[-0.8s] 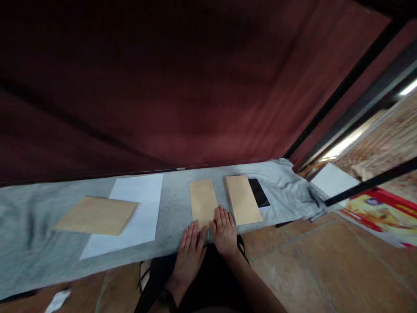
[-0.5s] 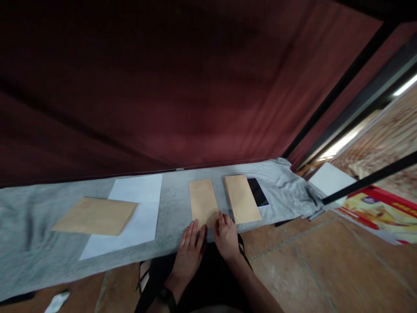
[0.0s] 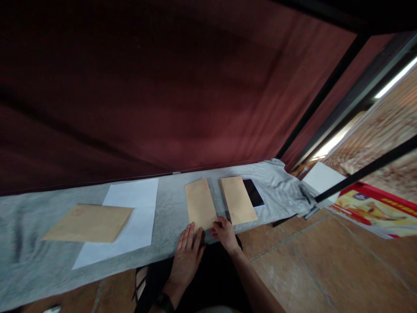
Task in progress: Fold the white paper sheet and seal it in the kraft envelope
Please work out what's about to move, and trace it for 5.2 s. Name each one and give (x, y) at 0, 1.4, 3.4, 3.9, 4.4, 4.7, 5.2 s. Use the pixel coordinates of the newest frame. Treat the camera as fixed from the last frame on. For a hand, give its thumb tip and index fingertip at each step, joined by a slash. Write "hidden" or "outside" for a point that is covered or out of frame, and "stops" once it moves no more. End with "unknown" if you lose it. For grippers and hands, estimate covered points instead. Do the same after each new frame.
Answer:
kraft envelope: (201, 204) (201, 207) (235, 198) (237, 198) (237, 199) stops
left hand: (200, 246)/(202, 231) (196, 228)/(192, 227) (233, 219)/(228, 209) (234, 221)/(230, 210) (230, 224)/(229, 213) (199, 228)/(202, 218) (126, 239)/(112, 228)

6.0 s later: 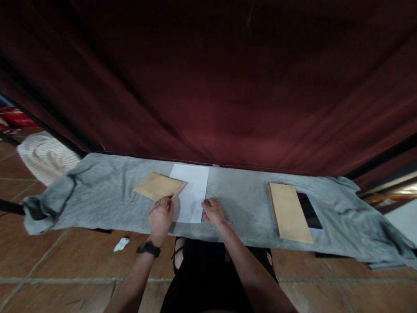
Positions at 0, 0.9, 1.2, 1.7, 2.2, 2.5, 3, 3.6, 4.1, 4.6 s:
white paper sheet: (187, 192) (232, 204) stops
left hand: (171, 202)/(171, 202) (225, 218)/(226, 205) (232, 217)/(232, 204) (222, 204)/(219, 192) (229, 192)/(230, 182) (223, 186)/(219, 177) (226, 205)/(225, 192) (222, 239)/(222, 217) (226, 231)/(236, 222) (225, 232)/(232, 219)
right hand: (203, 203)/(202, 207) (252, 218)/(250, 221) (250, 214)/(250, 205) (237, 203)/(240, 192) (231, 187)/(232, 180) (236, 185)/(240, 177) (233, 211)/(234, 198) (250, 224)/(253, 210) (240, 223)/(240, 210) (236, 225)/(235, 212)

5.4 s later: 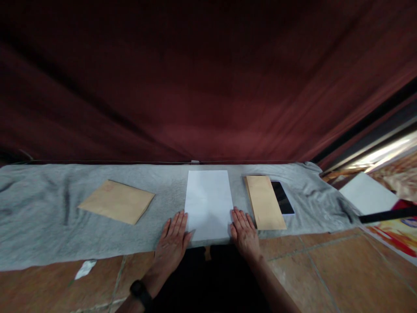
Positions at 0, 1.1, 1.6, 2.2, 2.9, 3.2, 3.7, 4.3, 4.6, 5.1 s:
white paper sheet: (208, 203) (208, 203) (207, 206) (203, 226) (202, 207) (203, 202) stops
left hand: (190, 235)/(188, 216) (194, 243)/(201, 225) (190, 236)/(201, 228) (170, 253)/(193, 240) (182, 221)/(185, 220) (182, 211)/(182, 217) (183, 206)/(181, 212) (183, 204)/(180, 208) stops
right hand: (234, 227)/(232, 213) (229, 226)/(227, 212) (225, 241)/(221, 222) (239, 243)/(224, 235) (228, 214)/(225, 214) (227, 206)/(225, 212) (225, 201)/(226, 205) (225, 200)/(228, 202) (225, 199)/(228, 198) (211, 203)/(212, 191)

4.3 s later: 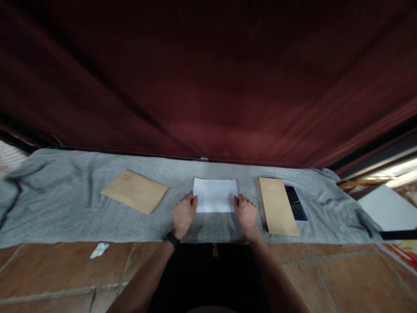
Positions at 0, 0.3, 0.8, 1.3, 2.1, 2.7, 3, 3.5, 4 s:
left hand: (195, 198)/(192, 202) (196, 198)/(192, 202) (196, 199)/(193, 201) (215, 199)/(214, 187) (209, 196)/(211, 185) (203, 191)/(196, 180) (222, 200)/(220, 188) (207, 198)/(204, 186) (208, 198)/(204, 186)
right hand: (236, 199)/(239, 201) (236, 198)/(239, 198) (222, 200)/(224, 188) (221, 203)/(223, 191) (211, 192)/(212, 183) (224, 193)/(229, 182) stops

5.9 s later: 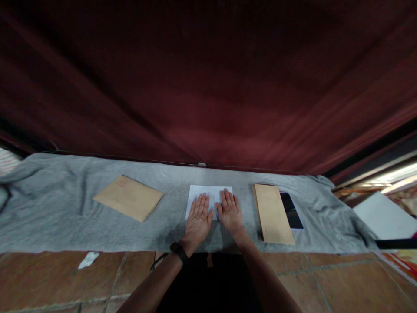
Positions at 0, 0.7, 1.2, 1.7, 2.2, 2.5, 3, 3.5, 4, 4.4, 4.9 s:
white paper sheet: (210, 203) (210, 203) (211, 202) (215, 198) (218, 207) stops
left hand: (211, 212)/(209, 198) (201, 204)/(195, 191) (197, 207)/(191, 194) (187, 204)/(184, 193) (192, 212)/(194, 204) (195, 213)/(199, 205) (226, 207)/(228, 197) (217, 195)/(216, 183) (227, 200)/(230, 190) (209, 211)/(210, 198) (208, 241)/(214, 225)
right hand: (219, 205)/(222, 193) (223, 203)/(230, 192) (231, 197)/(232, 193) (232, 203)/(233, 205) (224, 227)/(224, 229) (220, 236)/(213, 239) (225, 232)/(224, 217) (225, 232)/(224, 217) (225, 232)/(224, 217) (225, 232)/(224, 218) (216, 212)/(212, 202)

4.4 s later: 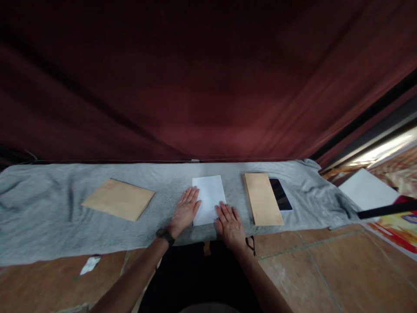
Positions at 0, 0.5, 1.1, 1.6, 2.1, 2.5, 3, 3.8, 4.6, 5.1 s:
left hand: (200, 204)/(201, 191) (201, 232)/(206, 217) (200, 232)/(205, 217) (200, 231)/(205, 216) (203, 227)/(206, 214) (196, 224)/(207, 213) (201, 221)/(207, 214) unknown
right hand: (217, 222)/(215, 208) (207, 204)/(203, 195) (194, 201)/(189, 193) (218, 195)/(218, 185) (218, 228)/(214, 214) (218, 227)/(215, 213) (226, 211)/(219, 207) (224, 209)/(222, 199) (223, 205)/(218, 195) (214, 201)/(213, 190)

